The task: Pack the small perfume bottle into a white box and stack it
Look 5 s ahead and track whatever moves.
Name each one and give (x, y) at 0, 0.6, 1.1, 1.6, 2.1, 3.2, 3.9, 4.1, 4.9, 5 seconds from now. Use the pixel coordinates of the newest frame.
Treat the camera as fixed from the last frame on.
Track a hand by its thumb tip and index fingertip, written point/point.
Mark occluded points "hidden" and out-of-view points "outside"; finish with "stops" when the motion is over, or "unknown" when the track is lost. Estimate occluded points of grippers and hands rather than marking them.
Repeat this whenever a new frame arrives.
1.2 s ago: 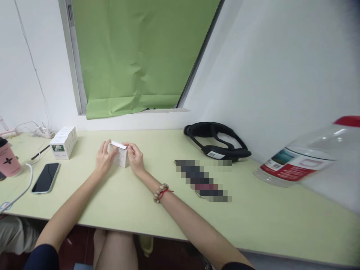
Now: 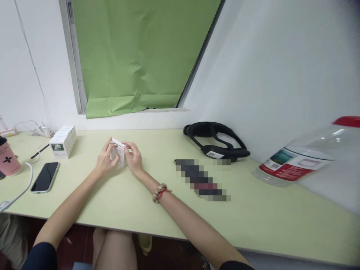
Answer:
small white perfume box: (118, 152) (119, 153) (119, 152) (118, 152) (118, 152) (119, 153) (109, 148) (101, 149) (73, 152) (74, 152)
left hand: (117, 154)/(117, 148) (115, 154)/(118, 146) (114, 156)/(117, 149) (115, 155)/(116, 147) (114, 155)/(117, 146) (114, 156)/(118, 147) (113, 156)/(106, 144) (100, 152)/(97, 148) (81, 155)/(60, 148) (79, 154)/(59, 148)
right hand: (125, 147)/(121, 145) (125, 147)/(123, 145) (126, 146)/(123, 145) (125, 147)/(122, 145) (126, 146)/(123, 145) (125, 148)/(121, 147) (118, 154)/(118, 146) (118, 157)/(116, 151) (117, 162)/(114, 155) (117, 163)/(115, 155)

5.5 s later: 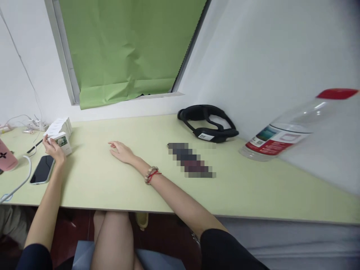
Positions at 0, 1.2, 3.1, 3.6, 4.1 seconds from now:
left hand: (50, 139)/(47, 136) (78, 143)/(68, 137) (69, 146)/(54, 137) (64, 145)/(47, 136) unknown

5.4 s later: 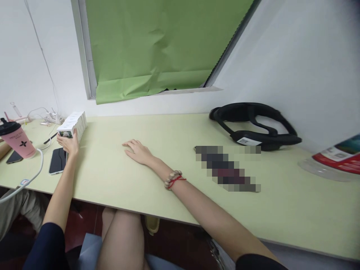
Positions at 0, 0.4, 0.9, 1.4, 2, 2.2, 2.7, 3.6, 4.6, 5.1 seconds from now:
left hand: (75, 130)/(57, 134) (79, 137)/(59, 136) (78, 135)/(60, 134) (78, 136)/(59, 135) (77, 136)/(59, 134) (77, 136)/(60, 134) (77, 135)/(57, 131) (79, 134)/(70, 123) (76, 136)/(58, 128) (76, 135)/(58, 128)

